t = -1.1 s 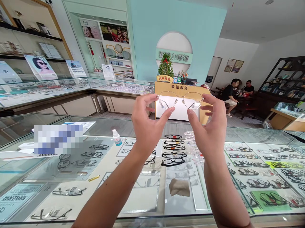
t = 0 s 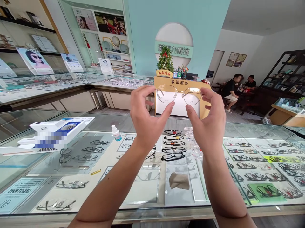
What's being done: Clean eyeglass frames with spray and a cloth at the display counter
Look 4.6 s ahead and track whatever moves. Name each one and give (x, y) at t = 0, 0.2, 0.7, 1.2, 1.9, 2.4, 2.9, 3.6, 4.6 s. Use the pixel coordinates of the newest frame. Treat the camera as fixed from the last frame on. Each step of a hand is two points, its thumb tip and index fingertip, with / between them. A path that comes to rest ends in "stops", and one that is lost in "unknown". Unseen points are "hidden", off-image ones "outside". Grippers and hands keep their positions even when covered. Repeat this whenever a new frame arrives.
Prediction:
thin gold wire-rim eyeglasses: (179, 94) (179, 95) (177, 95) (177, 94) (174, 94) (174, 94) (174, 94) (177, 95) (174, 105)
left hand: (174, 104)/(158, 90) (174, 104)/(158, 91) (175, 105)/(154, 88) (173, 102)/(153, 89) (171, 101)/(149, 87) (168, 100)/(149, 84) (170, 101)/(153, 86) (172, 102)/(156, 88) (171, 111)/(169, 94)
right hand: (191, 107)/(199, 89) (190, 108)/(198, 90) (189, 106)/(194, 91) (188, 108)/(195, 91) (202, 95)/(193, 97) (201, 96)/(191, 97) (202, 95)/(195, 96) (202, 97)/(191, 99) (182, 110)/(180, 109)

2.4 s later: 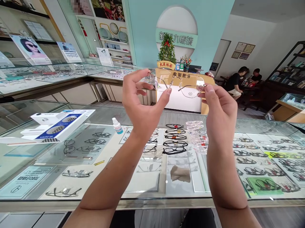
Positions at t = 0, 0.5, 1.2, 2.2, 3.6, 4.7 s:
thin gold wire-rim eyeglasses: (177, 85) (180, 83) (183, 83) (180, 97) (176, 97) (173, 96)
left hand: (170, 91)/(149, 72) (173, 92)/(154, 75) (175, 94)/(158, 77) (174, 104)/(172, 85) (177, 103)/(166, 75) (171, 99)/(169, 101)
right hand: (208, 87)/(197, 89) (209, 86)/(201, 88) (210, 89)/(196, 91) (186, 103)/(183, 102) (178, 102)/(180, 108) (177, 101)/(174, 102)

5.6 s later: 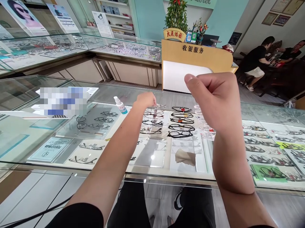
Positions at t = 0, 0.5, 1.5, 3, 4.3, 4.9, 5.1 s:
glass display case door: hidden hidden (164, 178) (166, 216) (165, 219) (162, 218) (160, 223)
clear plastic eyeglasses: hidden hidden (215, 128) (215, 128) (203, 106) outside outside
right hand: (186, 78)/(214, 100) (184, 85)/(217, 117) (236, 227)/outside (265, 201)/(260, 207) (207, 105)/(204, 105) outside/(195, 223) outside

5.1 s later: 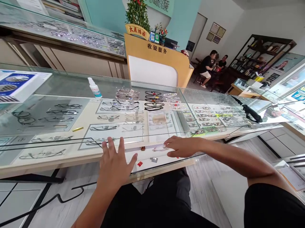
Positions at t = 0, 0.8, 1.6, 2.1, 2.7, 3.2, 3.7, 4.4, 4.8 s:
clear plastic eyeglasses: (161, 148) (171, 116) (170, 117) (170, 116) stops
clear plastic eyeglasses: (170, 95) (170, 95) (170, 95) (170, 95) (170, 95) (170, 95) (168, 95) (168, 102) (171, 143)
left hand: (134, 152)/(119, 138) (134, 155)/(115, 141) (132, 158)/(113, 144) (133, 155)/(115, 142) (135, 153)/(117, 141) stops
right hand: (167, 155)/(168, 155) (168, 121)/(169, 115) (168, 116)/(170, 116) unknown

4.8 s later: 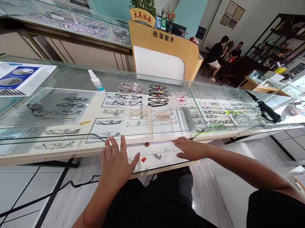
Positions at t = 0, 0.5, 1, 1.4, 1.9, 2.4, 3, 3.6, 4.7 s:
clear plastic eyeglasses: (174, 143) (176, 125) (175, 116) stops
clear plastic eyeglasses: (181, 98) (181, 98) (181, 98) (181, 98) (181, 98) (181, 98) (181, 98) (179, 96) (176, 141)
right hand: (177, 155)/(171, 148) (174, 126)/(176, 119) (172, 118)/(176, 113) (172, 117)/(175, 113) (173, 117)/(176, 113) (175, 141)/(170, 142) (184, 100)/(179, 102) (179, 94)/(178, 96) (179, 148)/(178, 144)

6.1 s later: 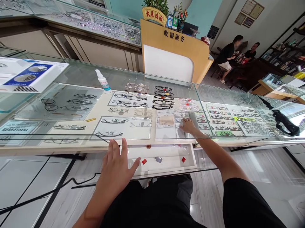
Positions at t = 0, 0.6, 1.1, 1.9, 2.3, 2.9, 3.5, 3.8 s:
clear eyeglasses with red tag: (187, 104) (187, 104) (187, 104) (187, 102) (189, 103) (180, 148) (184, 131) (183, 130)
right hand: (180, 126)/(182, 122) (178, 133)/(179, 129) (182, 126)/(180, 124) (185, 101)/(185, 101) (192, 109)/(189, 103) (178, 158)/(180, 151) (181, 134)/(182, 129) (182, 133)/(182, 128)

